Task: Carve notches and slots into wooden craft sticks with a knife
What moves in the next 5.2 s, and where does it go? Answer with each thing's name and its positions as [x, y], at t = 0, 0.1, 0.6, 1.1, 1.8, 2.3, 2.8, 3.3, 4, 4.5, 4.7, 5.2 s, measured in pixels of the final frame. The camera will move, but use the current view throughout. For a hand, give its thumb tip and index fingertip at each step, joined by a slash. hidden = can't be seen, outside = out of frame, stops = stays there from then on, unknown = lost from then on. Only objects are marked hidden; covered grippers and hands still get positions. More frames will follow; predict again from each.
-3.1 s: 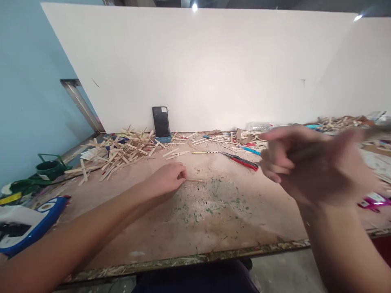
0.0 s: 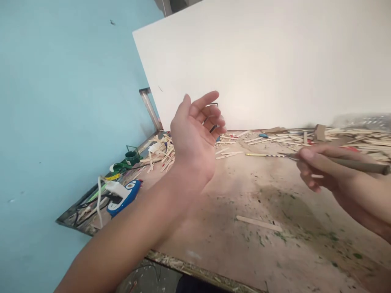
carving knife with olive-brown handle: [339, 162] [345, 165] [295, 198] [288, 208] [291, 215] [292, 218] [294, 221] [294, 223] [298, 225] [298, 224] [295, 217] [294, 222]
left hand: [190, 92]/[221, 93] [196, 94]/[223, 101] [235, 210]/[234, 218] [240, 219]/[238, 227] [242, 218]/[240, 228] [241, 217]/[243, 231] [241, 226]/[222, 233] [237, 224]/[223, 231] [236, 225]/[220, 229] [237, 226]/[220, 228] [238, 223]/[220, 230] [238, 226]/[221, 233]
right hand: [296, 149]/[302, 168] [312, 136]/[295, 166] [259, 203]/[257, 202] [258, 216]/[259, 217] [261, 223]/[257, 223] [261, 224]/[259, 227] [261, 225]/[263, 232] [262, 225]/[266, 234] [264, 226]/[272, 237] [264, 226]/[271, 236] [262, 221]/[261, 224] [261, 222]/[261, 229]

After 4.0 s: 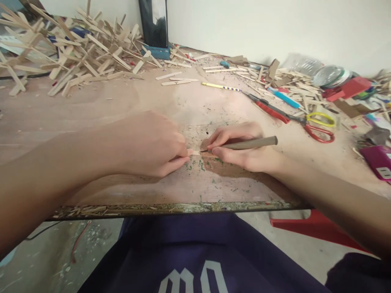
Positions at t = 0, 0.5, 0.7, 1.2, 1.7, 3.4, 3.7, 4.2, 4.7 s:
carving knife with olive-brown handle: [241, 146] [242, 145] [241, 139] [239, 143] [239, 143] [243, 144] [245, 142] [254, 147] [248, 152]
right hand: [210, 152]/[216, 160] [210, 152]/[215, 159] [210, 147]/[208, 150] [208, 149]/[207, 155] [207, 151]/[206, 156] [214, 150]/[214, 155] [214, 147]/[217, 156] [217, 149]/[221, 161] [218, 149]/[220, 161]

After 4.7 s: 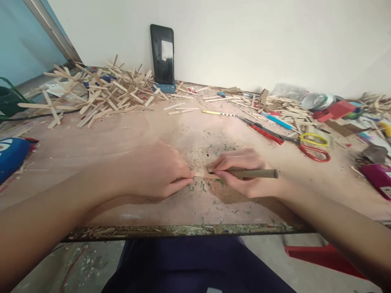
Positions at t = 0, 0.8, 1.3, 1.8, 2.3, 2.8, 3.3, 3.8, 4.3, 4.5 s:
carving knife with olive-brown handle: [243, 173] [244, 170] [240, 164] [242, 171] [234, 166] [233, 166] [233, 168] [234, 171] [236, 171] [234, 167]
left hand: [188, 177]/[175, 185] [187, 176]/[176, 184] [195, 175]/[194, 179] [200, 188]/[208, 164] [200, 189]/[209, 160] [200, 187]/[207, 162] [202, 191]/[208, 162] [201, 193]/[203, 162] stops
right hand: [215, 171]/[218, 182] [212, 167]/[219, 182] [210, 164]/[213, 175] [215, 179]/[208, 180] [207, 172]/[206, 175] [207, 172]/[205, 176] [205, 173]/[205, 178] [207, 175]/[208, 181] [208, 174]/[208, 179] [207, 172]/[206, 174]

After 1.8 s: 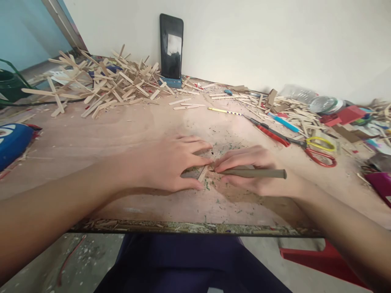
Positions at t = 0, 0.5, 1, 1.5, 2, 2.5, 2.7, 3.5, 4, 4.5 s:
carving knife with olive-brown handle: [249, 173] [240, 166] [240, 166] [240, 168] [241, 172] [243, 172] [242, 168] [241, 175] [244, 168] [241, 171]
right hand: [220, 178]/[214, 180] [212, 171]/[211, 174] [212, 171]/[211, 175] [210, 172]/[210, 177] [212, 174]/[213, 180] stops

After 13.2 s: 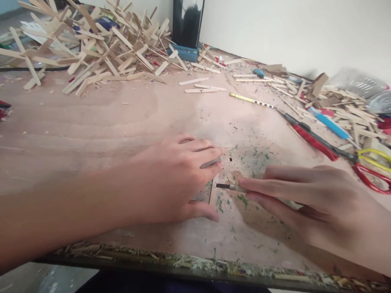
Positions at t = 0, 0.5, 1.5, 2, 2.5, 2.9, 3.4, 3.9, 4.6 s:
carving knife with olive-brown handle: [269, 195] [256, 196] [263, 200] [261, 197] [262, 197] [260, 195] [260, 195] [256, 199] [259, 194]
left hand: [221, 215]/[218, 167] [209, 205]/[214, 165] [217, 213]/[215, 165] stops
right hand: [254, 194]/[239, 199] [260, 200]/[256, 214] [262, 205]/[245, 205] [263, 203]/[240, 195] [265, 196]/[238, 194] [274, 199]/[239, 187] [266, 195]/[236, 187] [269, 208]/[238, 194] [270, 196]/[239, 187]

